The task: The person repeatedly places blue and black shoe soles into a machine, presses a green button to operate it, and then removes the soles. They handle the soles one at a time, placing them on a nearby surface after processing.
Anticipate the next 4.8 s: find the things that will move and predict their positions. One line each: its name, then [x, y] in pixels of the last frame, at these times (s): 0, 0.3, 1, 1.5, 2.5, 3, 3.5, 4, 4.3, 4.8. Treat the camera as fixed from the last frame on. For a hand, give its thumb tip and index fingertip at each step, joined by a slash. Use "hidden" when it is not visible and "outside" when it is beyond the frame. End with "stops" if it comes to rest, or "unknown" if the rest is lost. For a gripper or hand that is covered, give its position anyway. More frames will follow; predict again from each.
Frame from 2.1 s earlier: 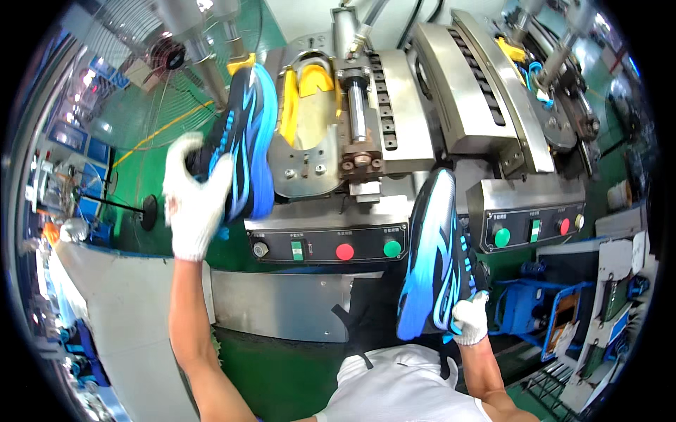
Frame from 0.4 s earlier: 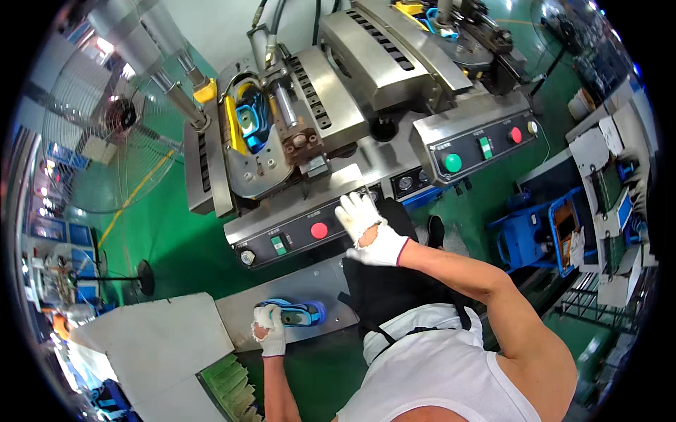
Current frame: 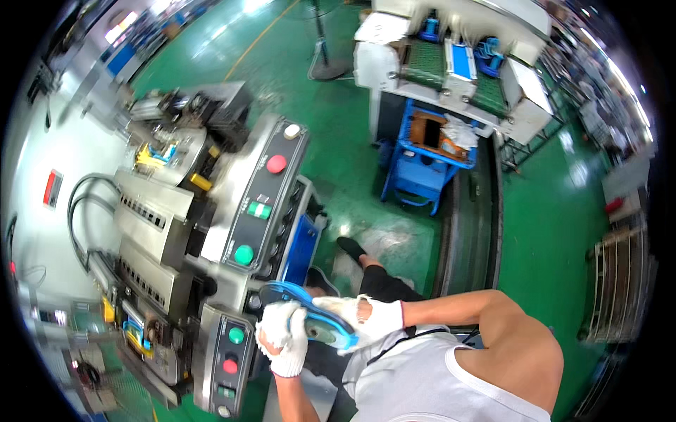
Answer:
blue and black sneaker: [309, 314] [406, 161] hidden hidden [428, 31] stops
blue and black sneaker: [162, 154] [162, 154] [162, 154] [162, 154] [162, 154] [162, 154] [162, 154] [185, 172] [162, 163] [279, 334]
blue and black sneaker: hidden hidden hidden outside outside outside [342, 251] [356, 239] [351, 228] [194, 142]
left hand: [300, 314]/[296, 307] [407, 266]/[399, 229] [312, 357]/[304, 354] outside outside [304, 420]/[300, 419] [188, 206]/[166, 191] [168, 158]/[162, 156] [141, 166]/[133, 161] [293, 348]/[291, 333]
right hand: [341, 351]/[312, 305] [404, 201]/[420, 170] unknown

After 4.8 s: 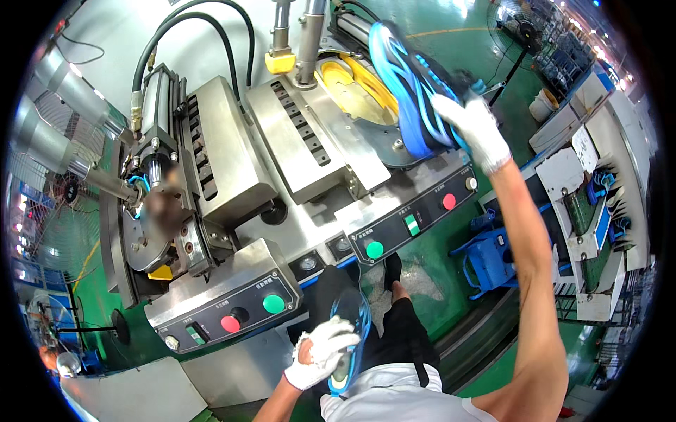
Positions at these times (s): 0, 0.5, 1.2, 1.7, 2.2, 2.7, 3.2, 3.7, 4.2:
blue and black sneaker: [348, 338] [330, 326] [333, 341] [431, 339] [601, 289] hidden hidden hidden [616, 238]
blue and black sneaker: [418, 93] [367, 95] [364, 71] stops
blue and black sneaker: hidden hidden hidden hidden hidden outside outside outside [269, 417]
left hand: [339, 351]/[356, 341] [324, 361]/[338, 348] [332, 347]/[338, 334] [417, 332]/[432, 325] [510, 367]/[537, 350] [357, 345]/[354, 337] outside outside [271, 418]/[262, 420]
right hand: [437, 106]/[442, 96] [351, 92]/[370, 79] [343, 253]/[349, 212] [409, 373]/[440, 326] [584, 296]/[586, 302] [601, 245]/[596, 257] [445, 284]/[454, 265] [468, 249]/[472, 229] [365, 341]/[362, 314]

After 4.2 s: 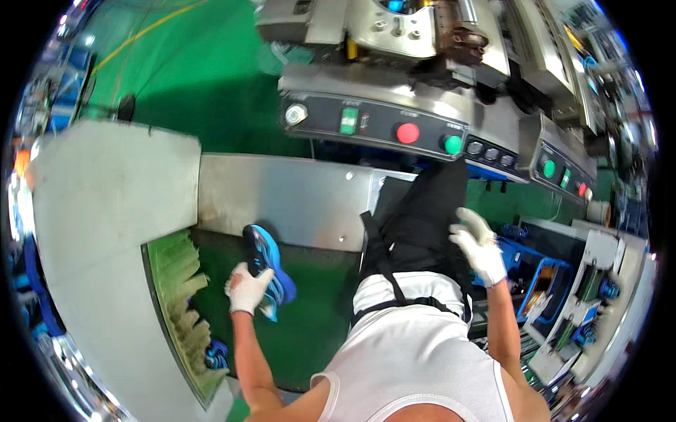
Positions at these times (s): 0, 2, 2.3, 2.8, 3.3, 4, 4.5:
blue and black sneaker: [394, 5] [251, 211] [249, 204] [290, 209] [528, 262] [593, 291] hidden
blue and black sneaker: [268, 270] outside outside outside stops
left hand: [271, 272]/[253, 270] [270, 239]/[250, 228] [271, 242]/[251, 230] [284, 224]/[267, 205] [417, 205]/[418, 195] [515, 298]/[533, 290] [418, 234]/[415, 217]
right hand: [459, 236]/[463, 212] outside outside [431, 130]/[446, 74] [429, 284]/[448, 218] [593, 288]/[593, 293] unknown

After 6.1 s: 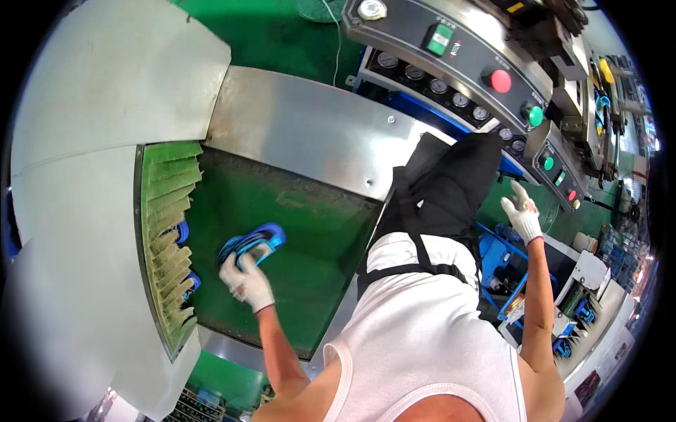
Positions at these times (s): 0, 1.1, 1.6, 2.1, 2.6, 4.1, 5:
blue and black sneaker: [602, 111] [602, 111] [586, 96] [618, 191] [501, 175] [557, 331] [561, 350]
blue and black sneaker: [251, 246] [528, 248] [506, 236] [587, 210] [610, 105] [644, 234] hidden
left hand: [241, 260]/[232, 259] [604, 131]/[607, 106] [598, 85]/[596, 74] [601, 183]/[612, 184] [470, 195]/[490, 194] [537, 346]/[556, 352] [352, 179]/[349, 176]
right hand: [503, 202]/[512, 182] [523, 269]/[516, 253] [510, 258]/[502, 257] [574, 225]/[571, 224] [590, 92]/[594, 97] [536, 319]/[538, 331] [519, 280]/[516, 279]

